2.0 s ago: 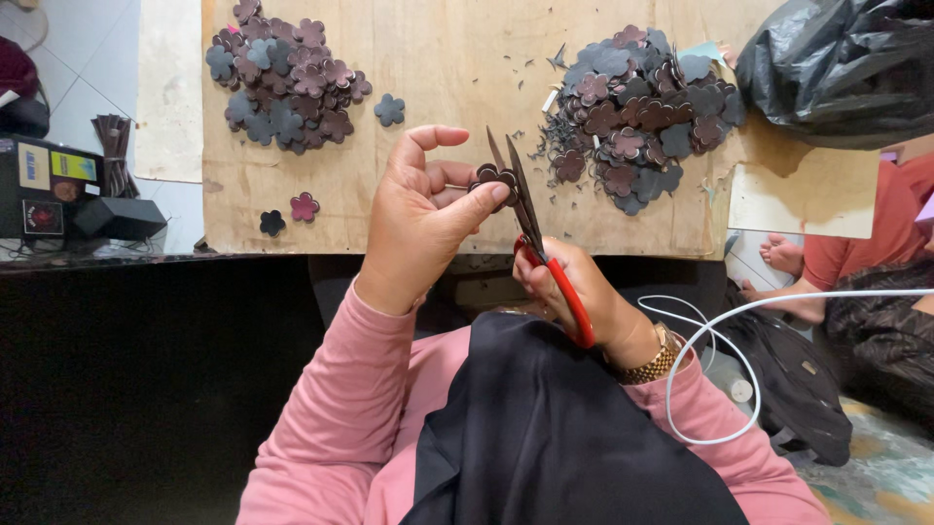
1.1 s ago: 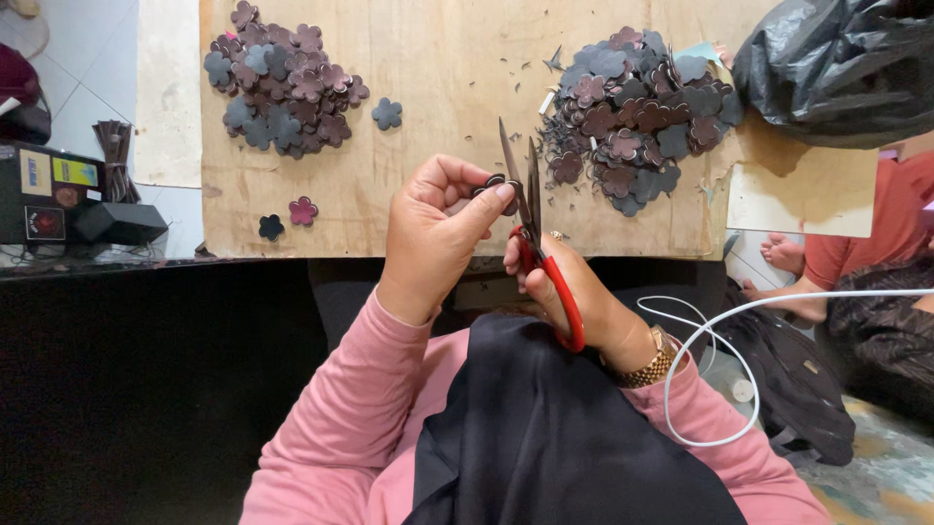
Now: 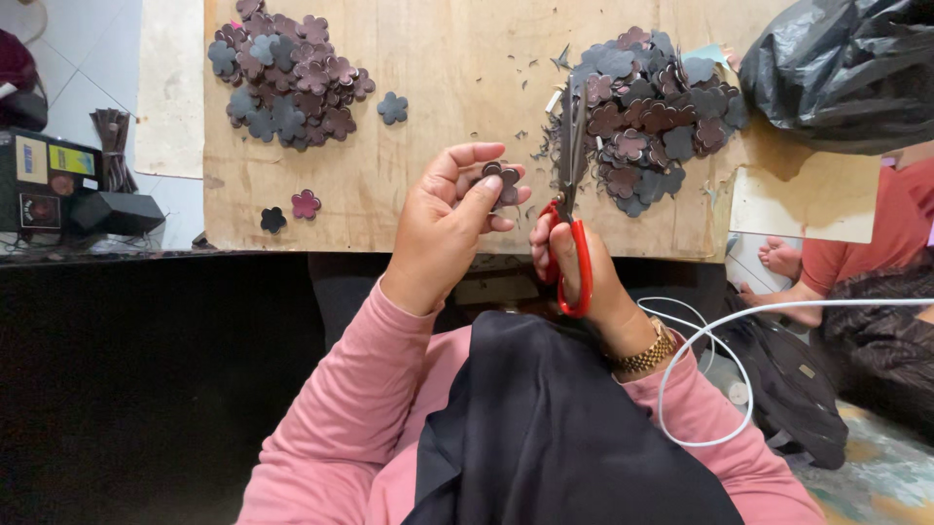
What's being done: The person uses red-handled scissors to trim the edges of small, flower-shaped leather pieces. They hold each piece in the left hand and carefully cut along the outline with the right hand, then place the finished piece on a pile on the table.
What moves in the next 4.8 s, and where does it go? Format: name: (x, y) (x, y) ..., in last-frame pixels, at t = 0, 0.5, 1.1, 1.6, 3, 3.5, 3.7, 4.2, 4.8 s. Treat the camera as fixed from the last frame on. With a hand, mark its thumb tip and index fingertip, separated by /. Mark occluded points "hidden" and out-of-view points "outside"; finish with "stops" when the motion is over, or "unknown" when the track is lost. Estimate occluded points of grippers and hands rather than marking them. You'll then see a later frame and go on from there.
red-handled scissors: (566, 207) (627, 164) (635, 168) (643, 175) (637, 169) stops
dark brown leather flower: (499, 184) (510, 182) (544, 227) (564, 135) (541, 136) (520, 134) (517, 134) (511, 136) (509, 138)
left hand: (495, 184)/(498, 153) (494, 188)/(504, 145) (552, 225)/(557, 217) (541, 148)/(571, 117) (538, 136)/(537, 121) (524, 132)/(518, 123) (522, 131)/(512, 122) (514, 130)/(503, 127) (512, 134)/(498, 130)
right hand: (561, 227)/(537, 239) (630, 175)/(584, 190) (599, 173)/(583, 184) (596, 182)/(584, 187) (591, 174)/(573, 182) (593, 184)/(581, 185) (589, 184)/(575, 189) stops

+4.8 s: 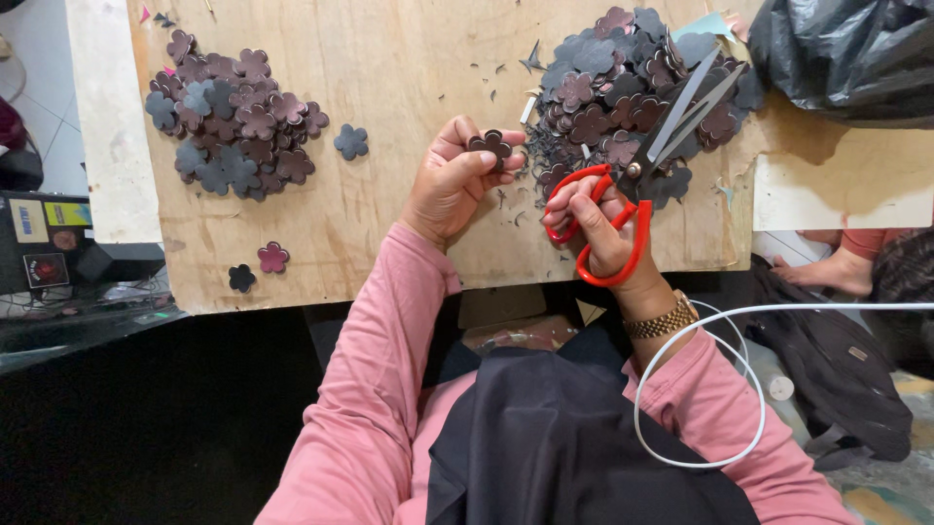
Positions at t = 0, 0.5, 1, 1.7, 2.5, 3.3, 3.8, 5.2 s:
dark brown leather flower: (489, 150) (494, 138) stops
left hand: (492, 145)/(476, 142) (496, 140)/(481, 135) (498, 138)/(481, 136) (493, 139)/(480, 128) (493, 138)/(482, 127) (494, 127)/(487, 118) (499, 125)/(493, 111) (501, 121)/(502, 103)
right hand: (577, 190)/(572, 200) (579, 188)/(573, 199) (579, 188)/(573, 199) (580, 188)/(575, 199) (582, 187)/(576, 198) (579, 178)/(566, 185) (577, 165)/(559, 177) (581, 172)/(563, 179)

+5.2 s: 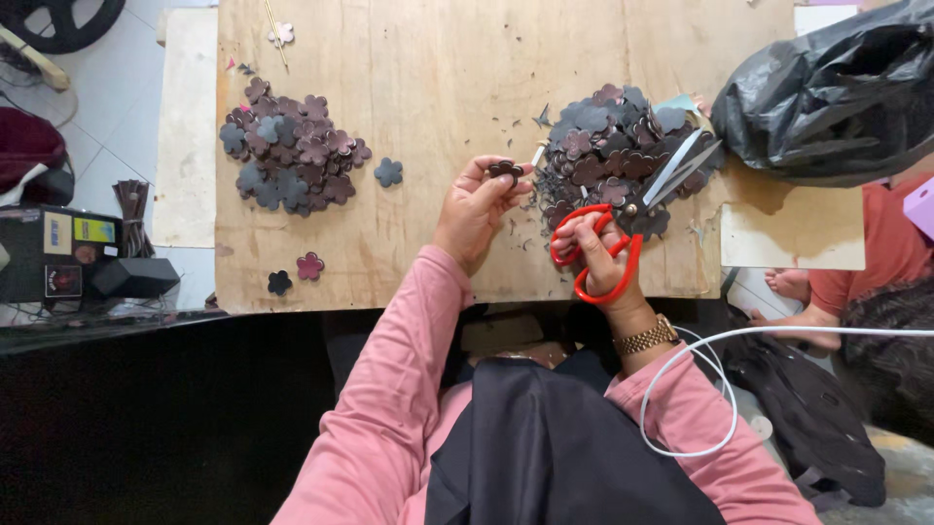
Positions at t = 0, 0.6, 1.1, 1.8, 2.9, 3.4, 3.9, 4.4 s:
red-handled scissors: (629, 211) (639, 135) (671, 199) (562, 267) stops
dark brown leather flower: (505, 172) (519, 151) (548, 223) (551, 239) (554, 245) (552, 243) (546, 241) (544, 239)
left hand: (512, 164)/(514, 150) (520, 164)/(524, 149) (540, 220)/(543, 211) (540, 229)/(534, 222) (546, 240)/(533, 237) (543, 237)/(530, 235) stops
right hand: (578, 210)/(562, 215) (574, 168)/(558, 179) (577, 237)/(596, 228) (533, 328)/(525, 280) (539, 324)/(526, 286) (555, 298)/(531, 296) (563, 321)/(523, 288) (554, 304)/(527, 292)

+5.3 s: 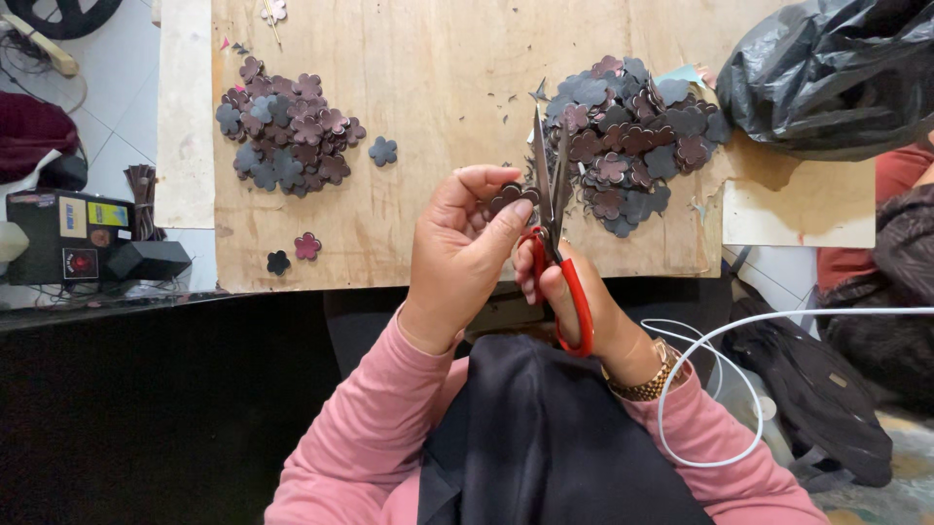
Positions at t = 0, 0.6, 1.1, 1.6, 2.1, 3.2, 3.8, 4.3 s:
red-handled scissors: (552, 241) (542, 249) (534, 253) (535, 251) (534, 250) (531, 258) (541, 256) (542, 256)
dark brown leather flower: (514, 201) (495, 196) (503, 196) (504, 195) (501, 195) (494, 209) (496, 203) (518, 225)
left hand: (520, 209)/(510, 183) (502, 207)/(499, 187) (507, 212)/(487, 175) (508, 212)/(485, 178) (505, 213)/(481, 180) (492, 222)/(469, 186) (497, 211)/(500, 195) (515, 225)/(516, 216)
right hand: (554, 276)/(518, 258) (545, 292)/(511, 271) (535, 302)/(510, 273) (537, 293)/(516, 283) (538, 291)/(521, 290) (529, 298)/(533, 295) (542, 301)/(518, 277) (542, 294)/(519, 277)

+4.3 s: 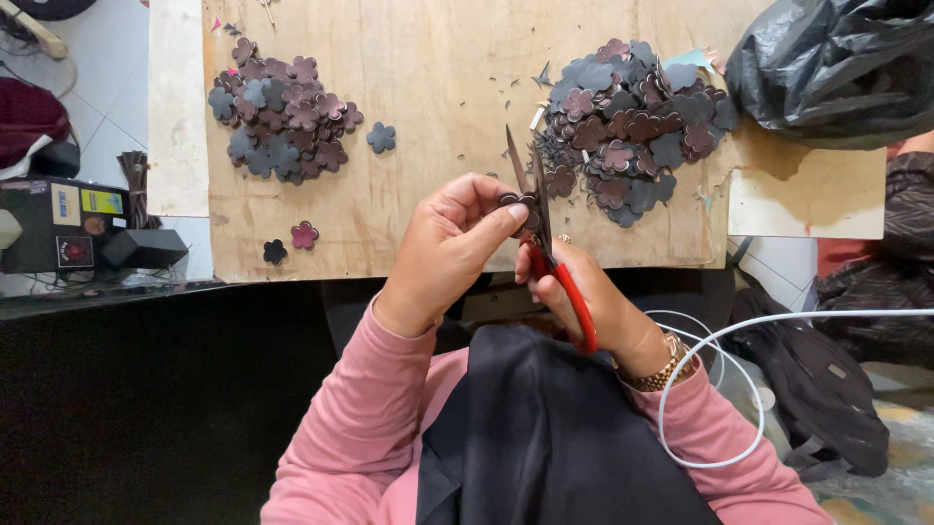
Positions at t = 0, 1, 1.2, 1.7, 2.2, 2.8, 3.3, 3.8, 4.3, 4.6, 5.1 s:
dark brown leather flower: (520, 214) (532, 229) (534, 228) (533, 228) (531, 227) (527, 229) (524, 227) (518, 226) (508, 223) (506, 220) (500, 213)
right hand: (544, 285)/(520, 267) (548, 296)/(512, 271) (552, 297)/(511, 272) (551, 292)/(517, 275) (547, 288)/(525, 282) (546, 297)/(520, 282) (540, 294)/(524, 280) (542, 292)/(527, 285) (540, 291)/(528, 282) (540, 288)/(524, 276) (540, 284)/(533, 284)

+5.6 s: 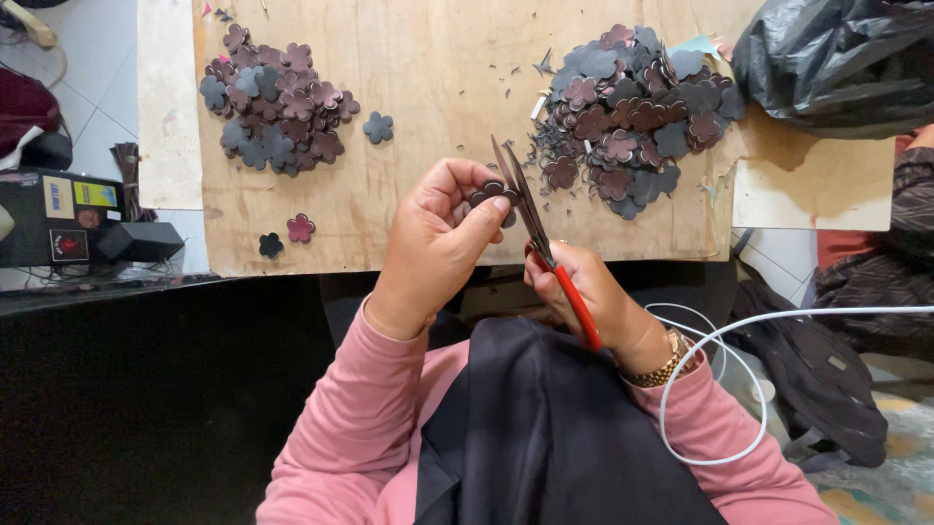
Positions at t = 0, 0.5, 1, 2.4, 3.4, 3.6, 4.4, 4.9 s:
left hand: (502, 202)/(497, 186) (494, 197)/(485, 173) (494, 194)/(479, 162) (507, 209)/(484, 161) (512, 212)/(489, 161) (507, 213)/(485, 161) (497, 211)/(468, 158) (493, 211)/(466, 160)
right hand: (534, 275)/(537, 282) (528, 273)/(531, 283) (526, 272)/(531, 282) (545, 289)/(516, 278) (546, 287)/(519, 277) (546, 287)/(526, 286) stops

